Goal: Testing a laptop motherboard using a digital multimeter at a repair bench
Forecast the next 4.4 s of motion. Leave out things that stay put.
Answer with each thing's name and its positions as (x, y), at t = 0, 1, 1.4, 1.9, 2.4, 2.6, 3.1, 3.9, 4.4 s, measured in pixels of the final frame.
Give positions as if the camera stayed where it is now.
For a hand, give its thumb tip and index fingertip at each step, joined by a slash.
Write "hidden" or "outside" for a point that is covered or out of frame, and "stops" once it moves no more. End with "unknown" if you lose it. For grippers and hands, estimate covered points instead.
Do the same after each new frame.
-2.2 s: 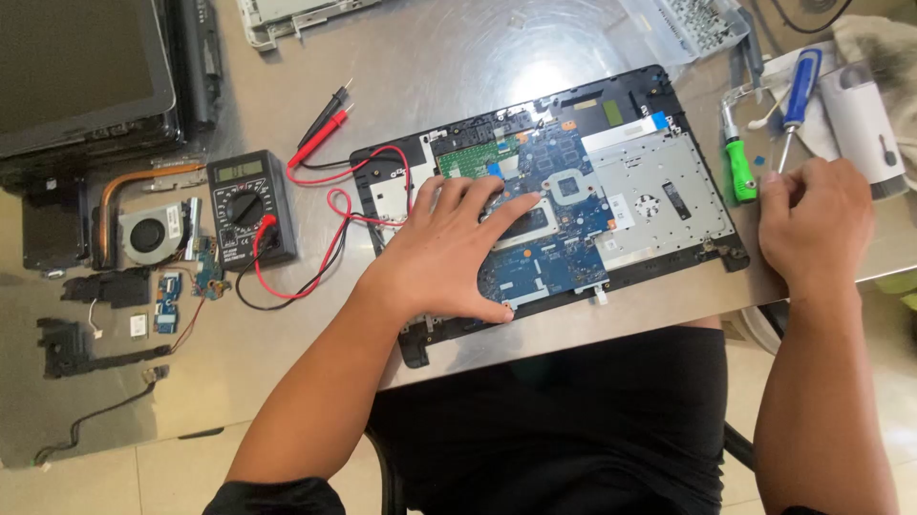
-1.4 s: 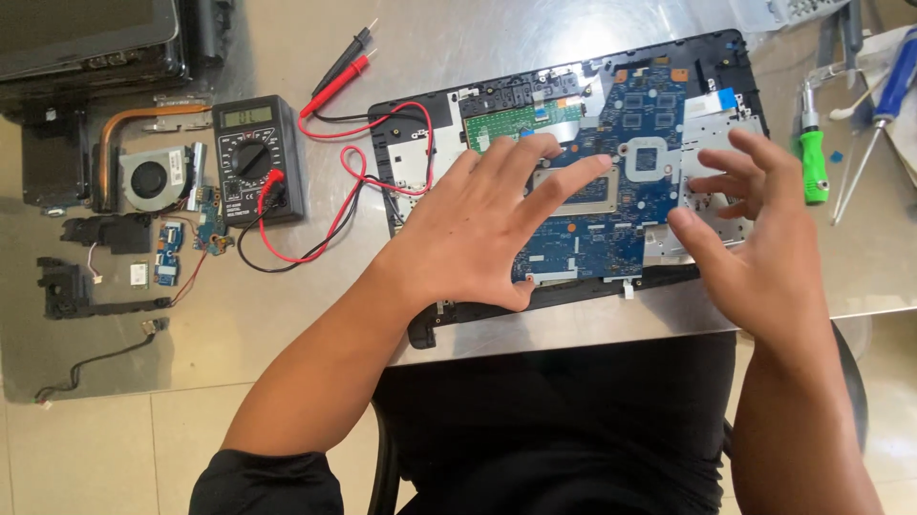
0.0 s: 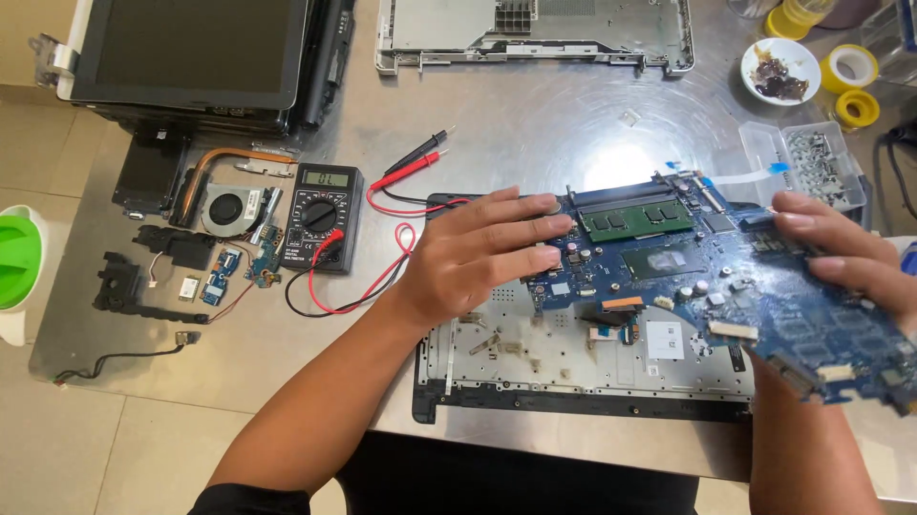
blue laptop motherboard: (702, 279) (702, 285) (700, 291) (648, 223) (634, 222) (617, 240) (608, 260) (619, 260) (616, 264)
left hand: (531, 261)/(556, 258) (533, 255)/(549, 254) (515, 233)/(545, 240) (532, 236)/(544, 190) (528, 222)/(542, 207) (527, 217)/(541, 223) (526, 248)/(534, 239) (528, 273)/(547, 254) (553, 393)/(536, 328)
right hand: (819, 340)/(822, 264) (792, 287)/(807, 246) (797, 290)/(779, 256) (744, 212)/(756, 247) (731, 219)/(732, 225) (713, 239)/(711, 235) (688, 242)/(689, 226) (709, 299)/(713, 274) (701, 306)/(706, 284)

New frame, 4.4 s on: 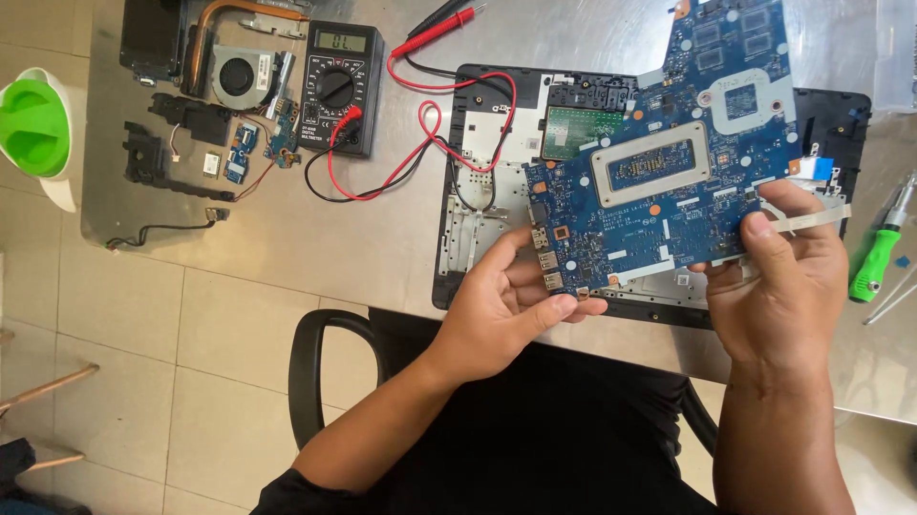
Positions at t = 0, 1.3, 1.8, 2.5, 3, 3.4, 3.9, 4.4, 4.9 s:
blue laptop motherboard: (662, 164) (653, 210) (653, 210) (621, 209) (628, 201) (632, 203) (607, 222) (611, 256) (596, 242)
gray-handled pointed tool: outside outside outside outside outside outside outside (900, 368) (884, 342)
left hand: (566, 298)/(559, 231) (617, 300)/(622, 251) (620, 313)/(622, 255) (604, 299)/(595, 231) (605, 292)/(590, 231) (607, 290)/(603, 234) (584, 306)/(575, 245) (586, 355)/(568, 277) (567, 338)/(544, 253)
right hand: (751, 220)/(765, 194) (693, 340)/(759, 348) (672, 338)/(700, 317) outside outside outside outside (862, 369)/outside (826, 336)/(867, 326)

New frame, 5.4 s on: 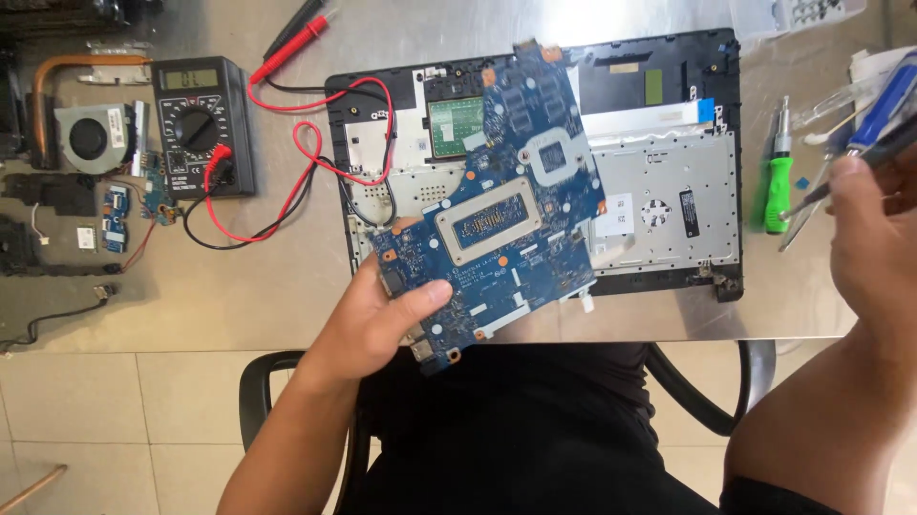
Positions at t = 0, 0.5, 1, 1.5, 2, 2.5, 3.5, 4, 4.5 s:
blue laptop motherboard: (502, 226) (503, 185) (493, 177) (501, 170) stops
black digital multimeter: (202, 126) (202, 126) (202, 126) (202, 126) (196, 111) (124, 206) outside (159, 51) (250, 205)
red multimeter probe: (291, 49) (291, 49) (291, 49) (291, 49) (291, 49) (270, 58) outside (646, 126) (708, 268)
black multimeter probe: (294, 26) (294, 26) (294, 26) (294, 26) (294, 26) (341, 24) (500, 20) (605, 150) (690, 256)
gray-handled pointed tool: (877, 154) (815, 110) stops
left hand: (443, 286)/(454, 230) (439, 220)/(439, 179) (428, 204)/(400, 143) (402, 199)/(341, 129) (250, 150)/(161, 90) (191, 241)/outside (96, 52)/outside (215, 95)/outside (299, 230)/(201, 176)
right hand: (849, 156)/(852, 153) (773, 149)/(841, 73) (641, 208)/(659, 132) (633, 205)/(643, 141) (525, 195)/(507, 127) (294, 74)/(263, 47) outside unknown

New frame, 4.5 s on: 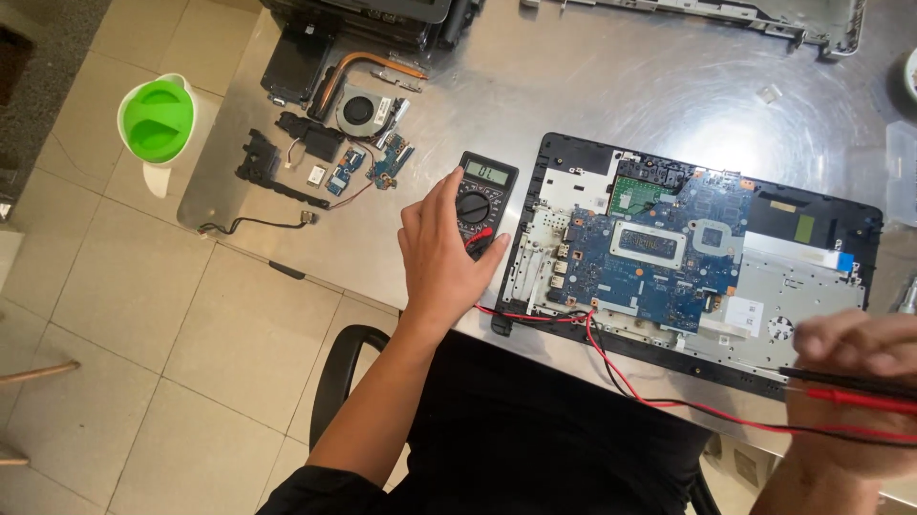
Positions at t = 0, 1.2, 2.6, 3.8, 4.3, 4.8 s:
red multimeter probe: (855, 399) (661, 368) (706, 368) (782, 358) hidden hidden
black multimeter probe: (845, 381) (665, 339) (563, 324) (814, 365) (870, 381) (911, 392)
left hand: (503, 238)/(461, 173) (641, 348)/(653, 344) (570, 307)/(580, 304) (659, 372)/(682, 369) (609, 385)/(603, 370) (553, 351)/(559, 336)
right hand: (898, 388)/(877, 378) (669, 394)/(676, 383) (686, 365)/(700, 361) (797, 356)/(803, 340) unknown

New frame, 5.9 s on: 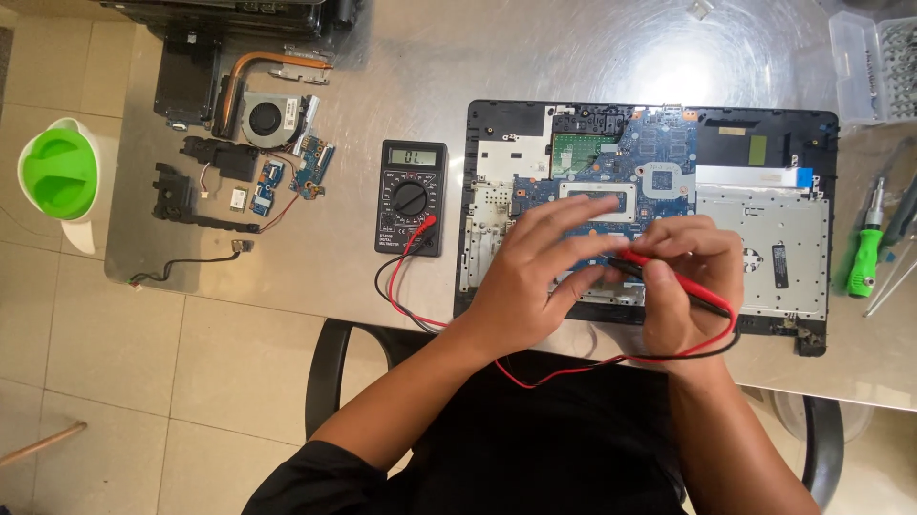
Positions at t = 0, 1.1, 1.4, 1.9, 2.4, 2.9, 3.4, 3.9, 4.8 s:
red multimeter probe: (673, 279) (608, 321) (597, 302) (558, 314) (565, 294) (592, 284) (554, 305) (585, 324) (482, 264)
black multimeter probe: (671, 288) (619, 342) (581, 322) (547, 325) (551, 294) (515, 313) (571, 328) (603, 354) (688, 316)
left hand: (605, 263)/(626, 234) (586, 307)/(593, 289) (553, 283)/(572, 281) (545, 279)/(554, 265) (539, 289)/(547, 254) (550, 315)/(565, 306) (534, 305)/(553, 342) (560, 342)/(593, 340) (491, 292)/(485, 286)
right hand: (659, 262)/(669, 255) (570, 307)/(579, 304) (565, 315)/(576, 299) (559, 306)/(551, 294) (587, 270)/(569, 267) (613, 270)/(602, 251) (601, 367)/(571, 308) (582, 330)/(577, 311) (675, 298)/(693, 315)

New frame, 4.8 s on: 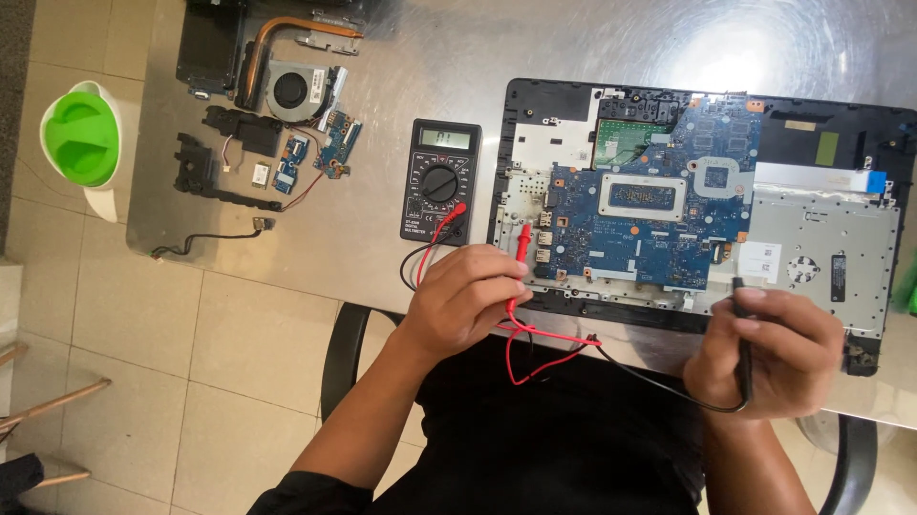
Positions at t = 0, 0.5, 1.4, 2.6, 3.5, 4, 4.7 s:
red multimeter probe: (520, 260) (545, 269) (531, 249) (537, 232) stops
black multimeter probe: (742, 329) (669, 281) (648, 239) (643, 237) (643, 240) (643, 240) (631, 253)
left hand: (528, 291)/(523, 285) (543, 287)/(549, 280) (544, 252)/(546, 235) (538, 239)/(546, 219) (536, 241)/(536, 226) (536, 241)/(544, 223) (538, 247)/(535, 230)
right hand: (729, 309)/(747, 328) (654, 275)/(670, 281) (628, 241)/(640, 236) (622, 240)/(635, 231) (621, 242)/(634, 235) stops

